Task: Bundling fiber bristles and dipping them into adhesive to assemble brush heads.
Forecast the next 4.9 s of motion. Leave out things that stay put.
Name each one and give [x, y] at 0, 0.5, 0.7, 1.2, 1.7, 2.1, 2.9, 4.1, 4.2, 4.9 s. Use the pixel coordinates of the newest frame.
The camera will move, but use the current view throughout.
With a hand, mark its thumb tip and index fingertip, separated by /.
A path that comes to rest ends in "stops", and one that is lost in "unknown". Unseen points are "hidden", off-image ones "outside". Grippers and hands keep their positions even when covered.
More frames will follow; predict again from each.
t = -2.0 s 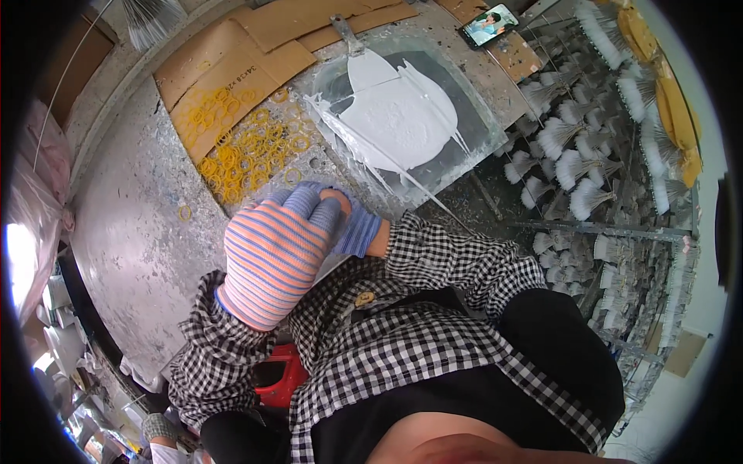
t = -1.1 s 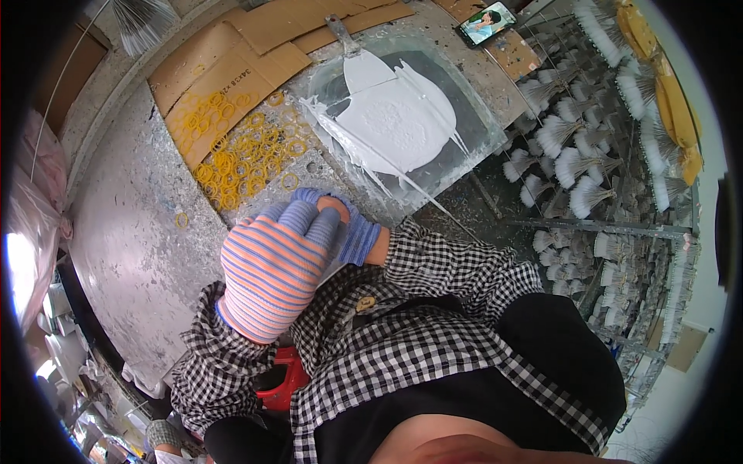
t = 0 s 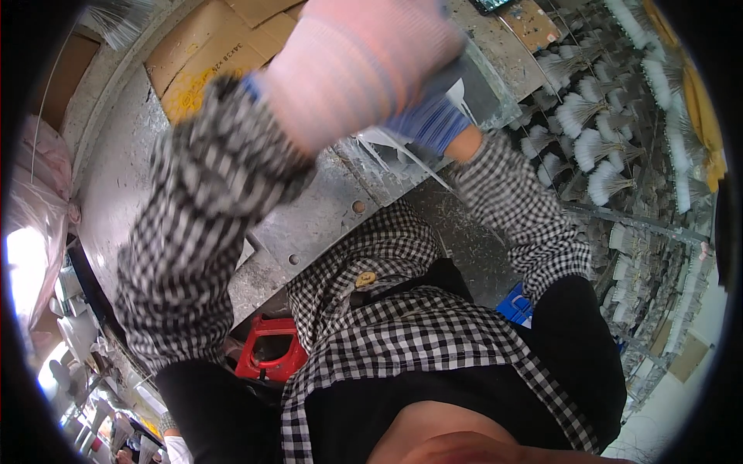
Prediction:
slim gray bristle bundle: hidden hidden hidden hidden hidden hidden [285, 184] [153, 326] [151, 318] [158, 257]
left hand: [426, 66]/[419, 50] [441, 32]/[418, 21] [426, 36]/[407, 28] [429, 34]/[408, 27] [430, 48]/[431, 29] [430, 52]/[430, 32] [285, 167]/[279, 140] [161, 302]/[169, 282] [168, 294]/[168, 272] [165, 228]/[156, 197]
right hand: [352, 109]/[352, 80] [355, 86]/[366, 65] [355, 89]/[366, 65] [362, 88]/[368, 66] [357, 90]/[362, 73] [356, 93]/[360, 70] [304, 203]/[295, 166] [252, 148]/[255, 143] [254, 126]/[258, 120] [194, 167]/[198, 159]

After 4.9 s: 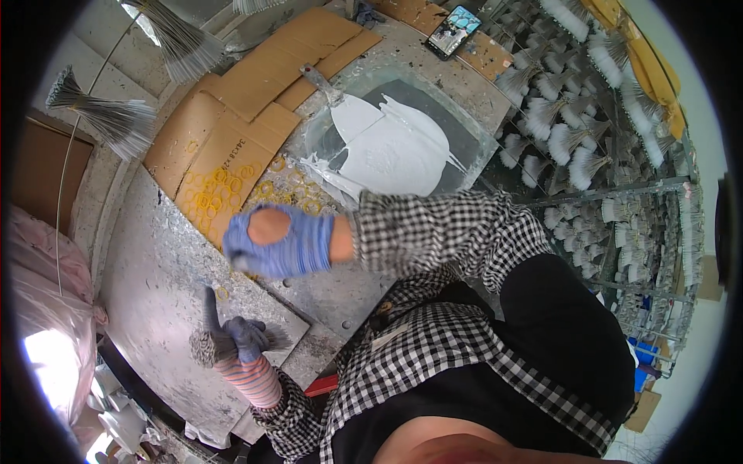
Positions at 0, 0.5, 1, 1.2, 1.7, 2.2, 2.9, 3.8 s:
slim gray bristle bundle: [232, 343] [228, 329] [239, 330] [240, 323] [338, 304] [311, 307] [260, 311] [333, 305]
yellow rubber band: hidden [242, 303] [274, 294] [293, 273] [304, 268] [279, 285] [238, 313] hidden
left hand: [237, 319]/[212, 292] [232, 305]/[238, 300] [249, 300]/[253, 290] [261, 295]/[263, 286] [329, 306]/[326, 279] [326, 306]/[318, 287] [304, 294]/[295, 276] [313, 282]/[328, 280]
right hand: [245, 261]/[245, 253] [260, 301]/[257, 305] [303, 301]/[257, 295] [303, 284]/[254, 241] [280, 243]/[269, 238] [349, 373]/[312, 369] [378, 348]/[370, 323] [413, 261]/[408, 246]

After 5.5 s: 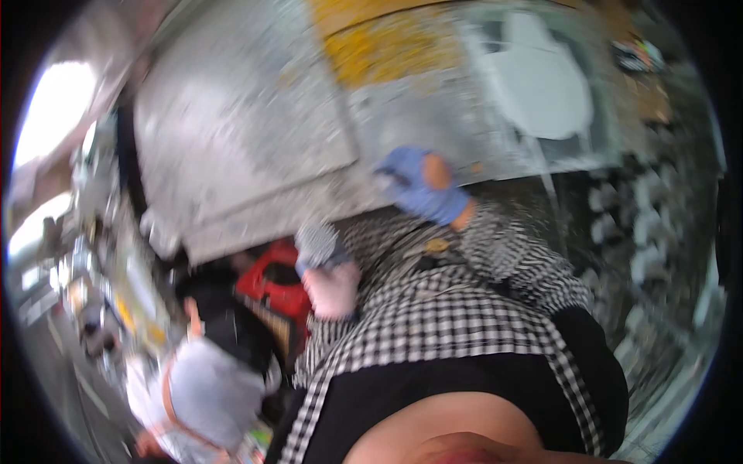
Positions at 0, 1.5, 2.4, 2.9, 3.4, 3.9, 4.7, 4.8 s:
slim gray bristle bundle: [317, 241] [297, 245] [485, 87] [563, 96] [564, 93] [563, 89] [550, 113] [545, 121]
yellow rubber band: hidden [236, 244] [482, 126] [569, 98] [561, 89] [563, 86] hidden hidden
left hand: [343, 253]/[326, 235] [276, 240]/[287, 212] [525, 15]/[521, 21] [547, 80]/[564, 80] [542, 76]/[558, 72] [546, 77]/[558, 71] [539, 135]/[532, 125] [515, 122]/[519, 110]
right hand: [382, 181]/[379, 172] [403, 133]/[392, 125] [510, 98]/[512, 80] [523, 85]/[527, 81] [519, 85]/[520, 76] [515, 86]/[520, 77] [575, 114]/[576, 76] [549, 82]/[556, 59]

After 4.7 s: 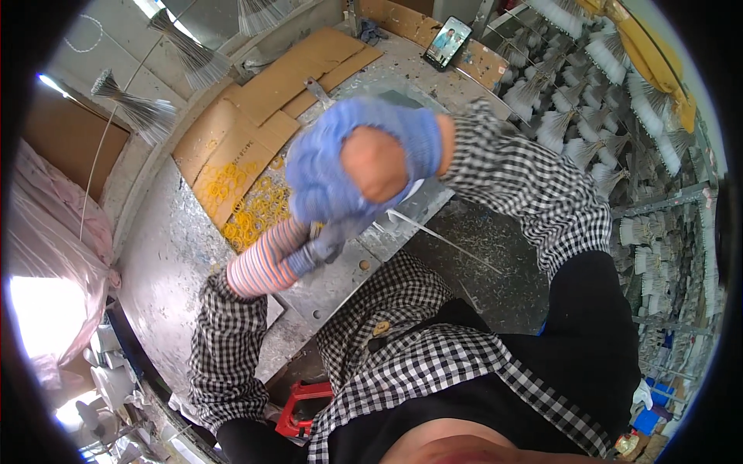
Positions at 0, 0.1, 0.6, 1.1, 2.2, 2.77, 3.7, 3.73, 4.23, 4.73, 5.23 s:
slim gray bristle bundle: [329, 220] [315, 239] [215, 223] hidden [105, 266] [116, 225] [149, 149] stops
left hand: [329, 243]/[341, 226] [316, 243]/[327, 223] [247, 237]/[250, 216] [185, 279]/[171, 257] [95, 252]/[89, 249] [105, 237]/[101, 221] [199, 248]/[184, 233] [219, 264]/[206, 249] [268, 313]/[262, 299] [286, 327]/[275, 312] [296, 317]/[286, 303]
right hand: [318, 223]/[296, 204] [292, 219]/[286, 201] [206, 244]/[202, 202] [135, 273]/[138, 246] [107, 243]/[113, 236] [101, 258]/[85, 243] [385, 318]/[373, 303] [398, 316]/[386, 301] [362, 316]/[353, 303] [336, 311]/[335, 298] [346, 310]/[347, 296]

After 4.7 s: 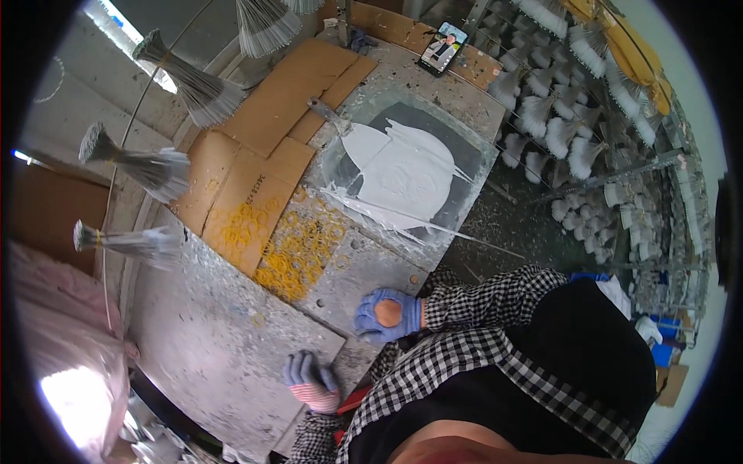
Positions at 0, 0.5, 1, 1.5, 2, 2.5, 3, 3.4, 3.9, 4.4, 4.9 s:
slim gray bristle bundle: [130, 242] [130, 242] [130, 242] [130, 242] [130, 242] [130, 242] [130, 242] [130, 242] [130, 242] [130, 242] [80, 331]
yellow rubber band: [100, 239] [100, 239] [100, 239] [100, 239] [100, 239] [100, 239] [100, 239] [100, 239] [100, 239] [100, 239] [79, 330]
thin metal rod: [145, 93] [145, 93] [145, 93] [145, 93] [145, 93] [145, 93] [145, 93] [108, 147] [81, 207] [71, 191] [68, 196]
flared gray bristle bundle: [137, 162] [137, 162] [137, 162] [137, 162] [137, 162] [137, 162] [137, 162] [137, 162] [137, 162] [137, 162] [69, 265]
flared gray bristle bundle: [189, 80] [189, 80] [189, 80] [189, 80] [189, 80] [189, 80] [189, 80] [189, 80] [189, 80] [189, 80] [84, 176]
flared gray bristle bundle: [265, 23] [265, 23] [265, 23] [265, 23] [265, 23] [265, 23] [265, 23] [265, 23] [265, 23] [265, 23] [134, 56]
flared gray bristle bundle: [304, 6] [304, 6] [304, 6] [304, 6] [304, 6] [304, 6] [304, 6] [304, 6] [304, 6] [304, 6] [196, 21]
red and white paper tags: hidden hidden [674, 113] [653, 99] [642, 91] [565, 174] hidden [28, 244] hidden hidden hidden
left hand: [323, 367]/[308, 356] [328, 352]/[315, 342] [350, 377]/[346, 370] [434, 351]/[431, 344] [429, 362]/[426, 356] [342, 402]/[338, 395] [119, 374]/[96, 369] [116, 340]/[116, 347] [100, 341]/[107, 350] [75, 336]/[83, 349] [76, 334]/[87, 347]
right hand: [368, 340]/[364, 328] [379, 338]/[375, 324] [601, 208]/[598, 200] [643, 104]/[651, 93] [632, 92]/[637, 98] [547, 175]/[544, 177] [92, 213]/[116, 216] [92, 210]/[109, 218] [108, 87]/[123, 97] [114, 76]/[110, 87] [106, 88]/[104, 102]

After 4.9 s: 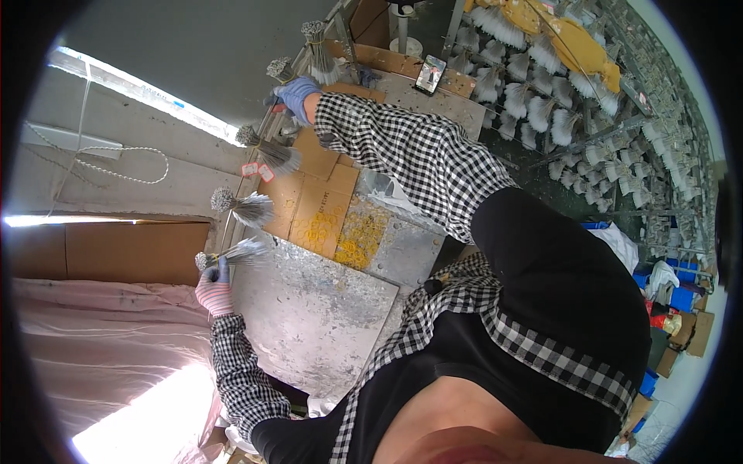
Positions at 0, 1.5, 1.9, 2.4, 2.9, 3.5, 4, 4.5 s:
slim gray bristle bundle: [232, 254] [257, 330] [311, 279] [530, 180] [640, 228] [658, 257] [665, 284] [671, 268]
thin metal rod: [248, 160] [302, 208] [414, 229] [587, 221] [646, 266] [663, 306] [669, 312] [679, 280]
flared gray bristle bundle: [241, 205] [270, 280] [384, 249] [577, 215] [646, 255] [660, 294] [667, 303] [677, 276]
flared gray bristle bundle: [268, 150] [303, 223] [449, 211] [592, 229] [636, 277] [650, 322] [660, 317] [674, 282]
flared gray bristle bundle: [282, 72] [337, 140] [515, 168] [615, 240] [645, 311] [652, 355] [666, 337] [683, 291]
flared gray bristle bundle: [318, 51] [374, 105] [542, 156] [635, 260] [643, 332] [649, 371] [664, 351] [685, 299]
red and white paper tags: [257, 171] [297, 246] [449, 228] [620, 240] [661, 283] [668, 314] [674, 319] [685, 288]
left hand: [222, 259]/[221, 271] [246, 335]/[239, 336] [317, 287]/[303, 288] [493, 190]/[487, 180] [618, 204]/[620, 198] [657, 248]/[659, 245] [658, 269]/[660, 266] [665, 263]/[665, 260]
right hand: [272, 93]/[267, 101] [331, 167]/[322, 168] [494, 187]/[485, 181] [625, 252]/[620, 241] [651, 309]/[649, 301] [656, 348]/[653, 343] [670, 334]/[669, 330] [684, 290]/[683, 287]

